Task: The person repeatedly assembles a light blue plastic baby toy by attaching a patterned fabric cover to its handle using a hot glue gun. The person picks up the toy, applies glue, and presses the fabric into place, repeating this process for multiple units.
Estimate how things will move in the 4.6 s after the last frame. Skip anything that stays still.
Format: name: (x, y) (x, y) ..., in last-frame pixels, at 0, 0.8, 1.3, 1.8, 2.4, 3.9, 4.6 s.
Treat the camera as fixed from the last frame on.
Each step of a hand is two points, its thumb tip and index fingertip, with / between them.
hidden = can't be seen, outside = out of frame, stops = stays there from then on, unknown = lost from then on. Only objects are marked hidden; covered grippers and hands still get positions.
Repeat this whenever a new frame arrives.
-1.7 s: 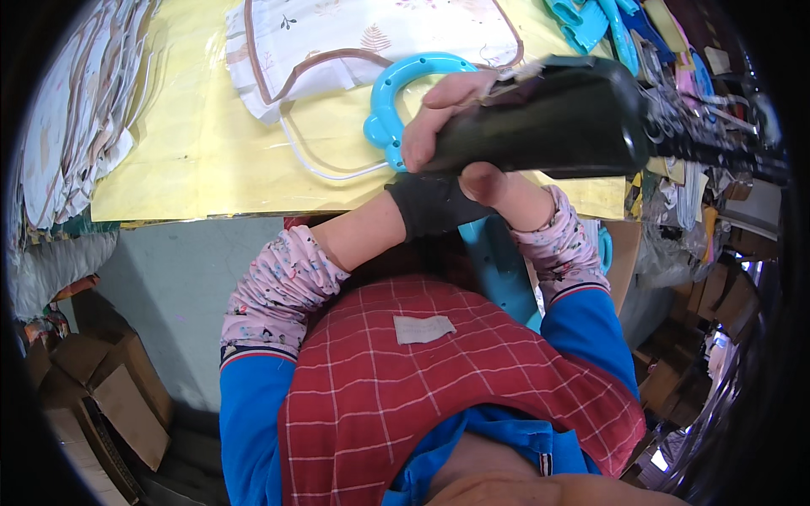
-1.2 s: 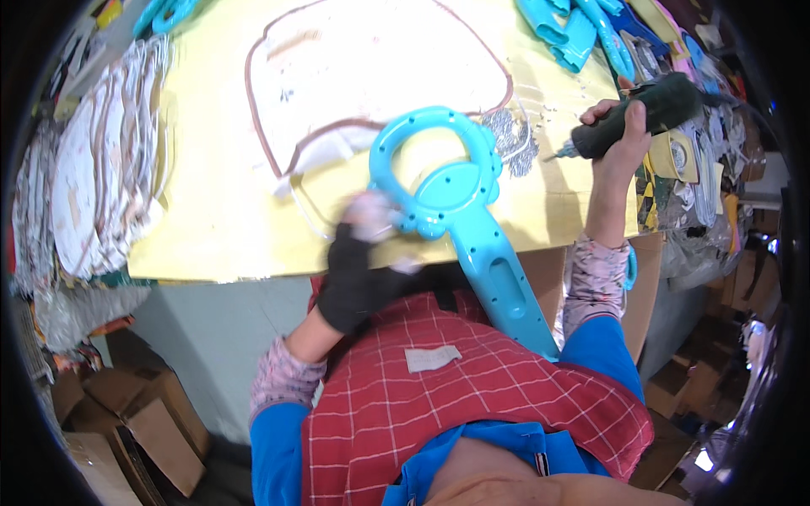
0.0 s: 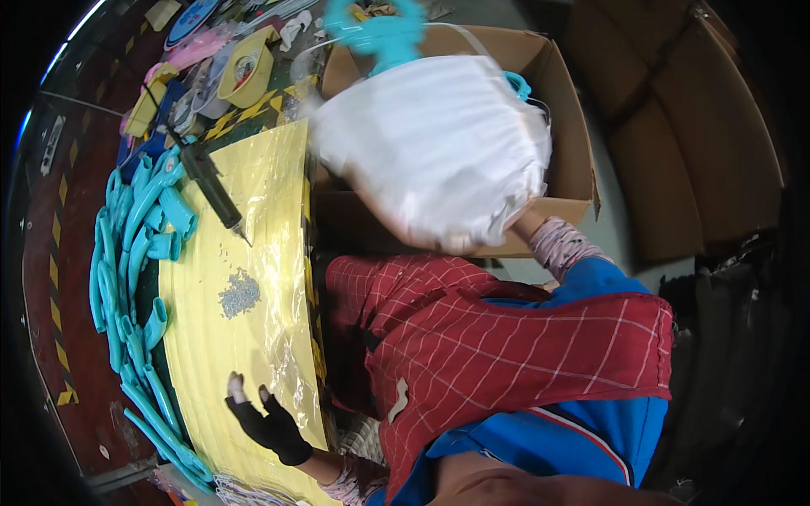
light blue plastic ring handle: (395, 51) (512, 88) (459, 115) (459, 115) (459, 115) (459, 115) hidden
patterned fabric canopy with wire frame: (437, 145) (530, 134) (411, 186) hidden hidden hidden hidden
light blue plastic ring handle: hidden hidden hidden (171, 263) (186, 311) (272, 337) (294, 361)
patterned fabric canopy with wire frame: outside outside outside outside outside (234, 417) (252, 398)
left hand: (256, 390)/(234, 377) (285, 377)/(278, 361) (298, 400)/(283, 390) (315, 468)/(301, 465) outside (322, 423)/(298, 417) (296, 441)/(281, 433)
right hand: (459, 199)/(450, 209) (511, 153)/(512, 162) (359, 208)/(361, 202) (181, 231)/(196, 220) (257, 270)/(271, 281) (277, 343)/(285, 329) (301, 364)/(294, 332)

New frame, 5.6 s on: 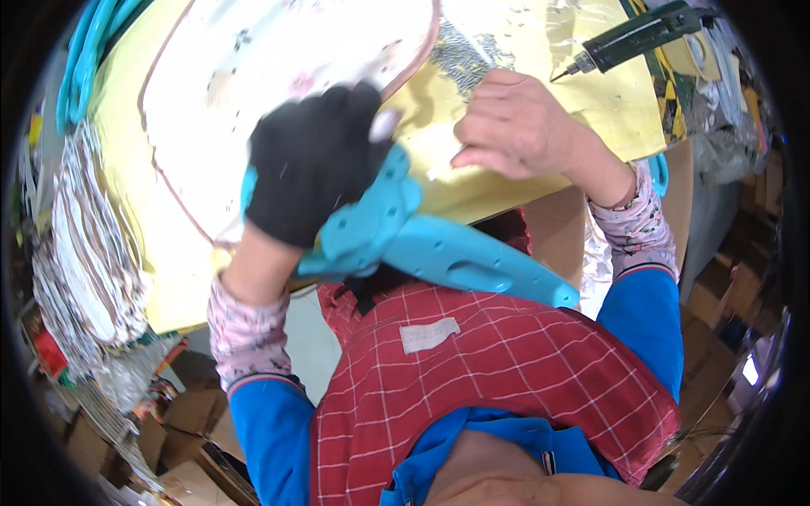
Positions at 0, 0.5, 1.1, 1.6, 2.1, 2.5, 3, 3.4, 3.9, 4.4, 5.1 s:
black electric screwdriver: (633, 38) (633, 38) (633, 38) (633, 38) (633, 38) (633, 38) (633, 38) (633, 38) (633, 38) (620, 15) (622, 24)
light blue plastic ring handle: (399, 238) (404, 255) (403, 262) (422, 197) (425, 197) (425, 197) (425, 197) (425, 197) (425, 197) (426, 187) (448, 200)
patterned fabric canopy with wire frame: (272, 76) (268, 73) (277, 62) (259, 96) stops
left hand: (390, 125)/(373, 105) (357, 147)/(347, 138) (349, 137)/(346, 130) (417, 72)/(420, 62) (475, 123)/(486, 121) (408, 113)/(409, 94) (286, 274)/(278, 269) (340, 241)/(335, 236) (334, 244)/(336, 233) (462, 239)/(491, 213) (487, 240)/(519, 228)
right hand: (457, 155)/(477, 131) (416, 168)/(435, 147) (411, 171)/(442, 157) (514, 80)/(514, 70) (498, 115)/(501, 106) (478, 97)/(468, 95) (426, 97)/(426, 90) (564, 31)/(550, 12) (668, 45)/(666, 36) outside (660, 74)/outside

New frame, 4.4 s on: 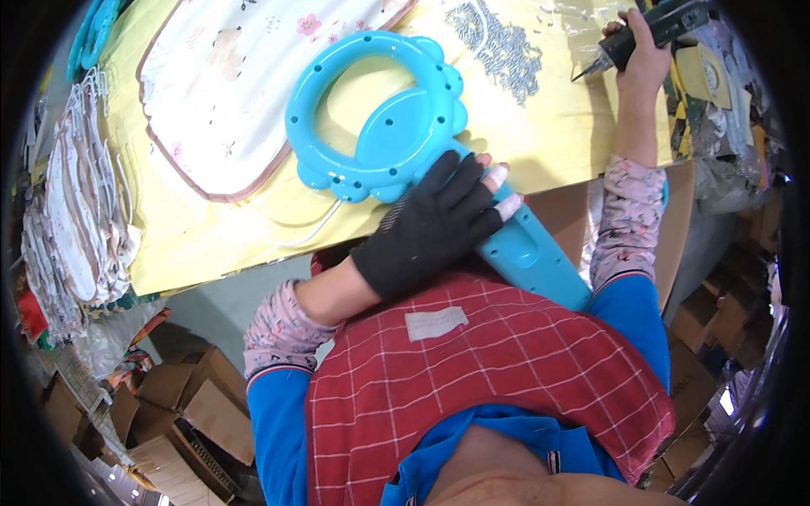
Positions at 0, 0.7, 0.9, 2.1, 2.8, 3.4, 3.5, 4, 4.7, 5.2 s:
black electric screwdriver: (649, 30) (661, 7) (675, 36) (255, 174) (189, 324) (194, 306) (203, 265) (357, 195) (502, 136) (655, 60)
light blue plastic ring handle: (443, 164) (463, 181) (466, 182) (470, 178) (468, 159) (465, 162) (463, 162) (468, 170) (460, 175) (456, 153)
left hand: (471, 223)/(505, 199) (495, 227)/(530, 218) (496, 232)/(530, 221) (504, 181)/(522, 158) (489, 171)/(500, 158) (498, 183)/(509, 168) (498, 186)/(508, 172) (506, 194)/(512, 185) (508, 195)/(517, 172) (504, 206)/(522, 193)
right hand: (635, 18)/(638, 17) (687, 72)/outside (654, 90)/outside (338, 233)/(294, 99) (377, 259)/(275, 89) (395, 248)/(276, 85) (365, 228)/(279, 93) (529, 235)/(381, 17) (430, 252)/(346, 115) (695, 67)/outside

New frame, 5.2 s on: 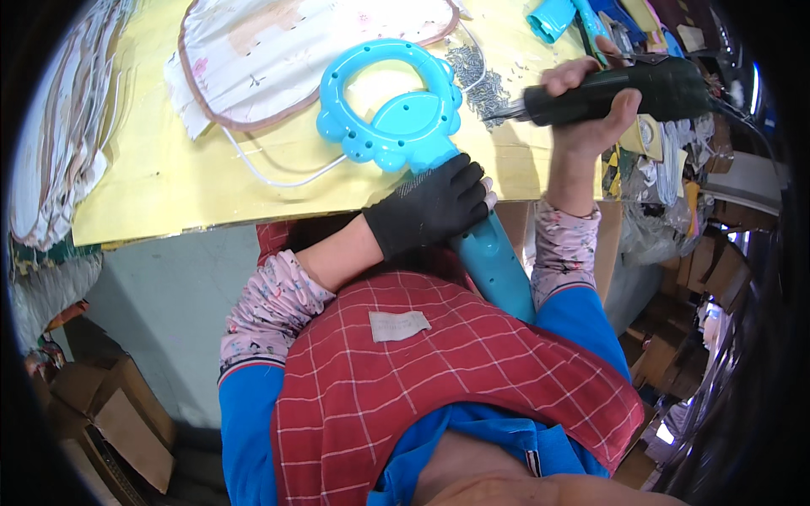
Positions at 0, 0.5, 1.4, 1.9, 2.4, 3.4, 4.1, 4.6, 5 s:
light blue plastic ring handle: (437, 161) (445, 139) (423, 114) (430, 95) (439, 174) (358, 99) (629, 324) (588, 330) (587, 321)
patterned fabric canopy with wire frame: (297, 44) (312, 20) (283, 23) (276, 21) outside outside (566, 307) (533, 343) (537, 347)
left hand: (470, 212)/(489, 201) (464, 178)/(484, 170) (359, 102)/(365, 67) (205, 31)/(193, 12) (172, 65)/(170, 37) (157, 8)/outside (469, 119)/(512, 116) (348, 54)/(368, 45) outside
right hand: (637, 98)/(594, 38) (581, 108)/(592, 99) (581, 264)/(515, 207) (592, 203)/(539, 183) (528, 286)/(490, 217) (467, 164)/(461, 170) (538, 316)/(528, 307) (492, 344)/(487, 347) (500, 335)/(492, 340)

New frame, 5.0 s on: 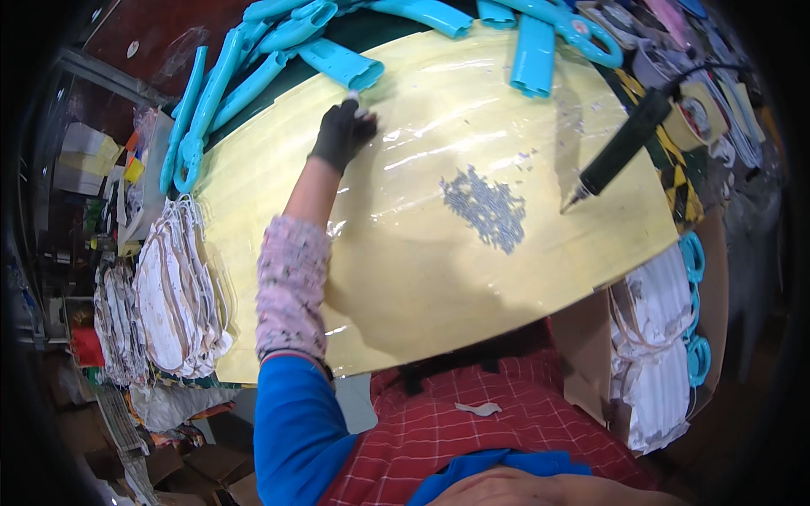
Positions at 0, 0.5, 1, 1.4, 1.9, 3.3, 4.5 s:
light blue plastic ring handle: (304, 44) (398, 121) (545, 127) (570, 244) (540, 284) (449, 349) (462, 307)
patterned fabric canopy with wire frame: (162, 297) (162, 297) (158, 332) (159, 327) (326, 276) (366, 221) (349, 219)
left hand: (355, 92)/(357, 99) (405, 236)/(426, 221) (205, 324)/(198, 317) (180, 319)/(169, 311) (445, 340)/(447, 322) (416, 276)/(394, 274) (453, 187)/(453, 168)
right hand: (619, 389)/(611, 396) (586, 248)/(559, 236) (568, 143)/(532, 154) (593, 254)/(563, 245) (538, 272)/(528, 277) (467, 295)/(486, 271) (482, 182)/(483, 176)

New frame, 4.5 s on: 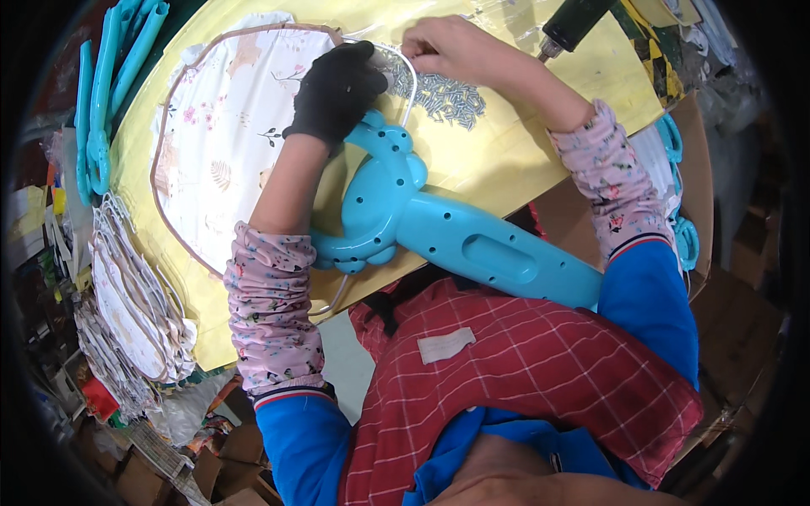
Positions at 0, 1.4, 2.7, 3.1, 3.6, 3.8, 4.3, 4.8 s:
black electric screwdriver: (576, 19) (576, 19) (545, 53) (493, 24) (358, 270) (357, 263) (403, 176) outside
light blue plastic ring handle: (420, 223) (420, 223) (448, 211) (448, 213) (451, 215) (451, 212) (459, 192) (441, 193)
patterned fabric canopy with wire frame: (234, 139) (234, 139) (234, 139) (234, 139) (234, 139) (234, 139) (234, 139) (246, 117)
left hand: (378, 77)/(375, 57) (355, 274)/(349, 260) (467, 235)/(490, 214) (467, 236)/(487, 212) (465, 212)/(456, 148) (459, 203)/(452, 146) (476, 229)/(485, 208) (227, 236)/(219, 211)
right hand: (414, 64)/(414, 57) (573, 9)/outside (576, 130)/outside (439, 106)/(376, 28) (372, 375)/(261, 248) (367, 363)/(273, 256) (412, 304)/(280, 126) outside

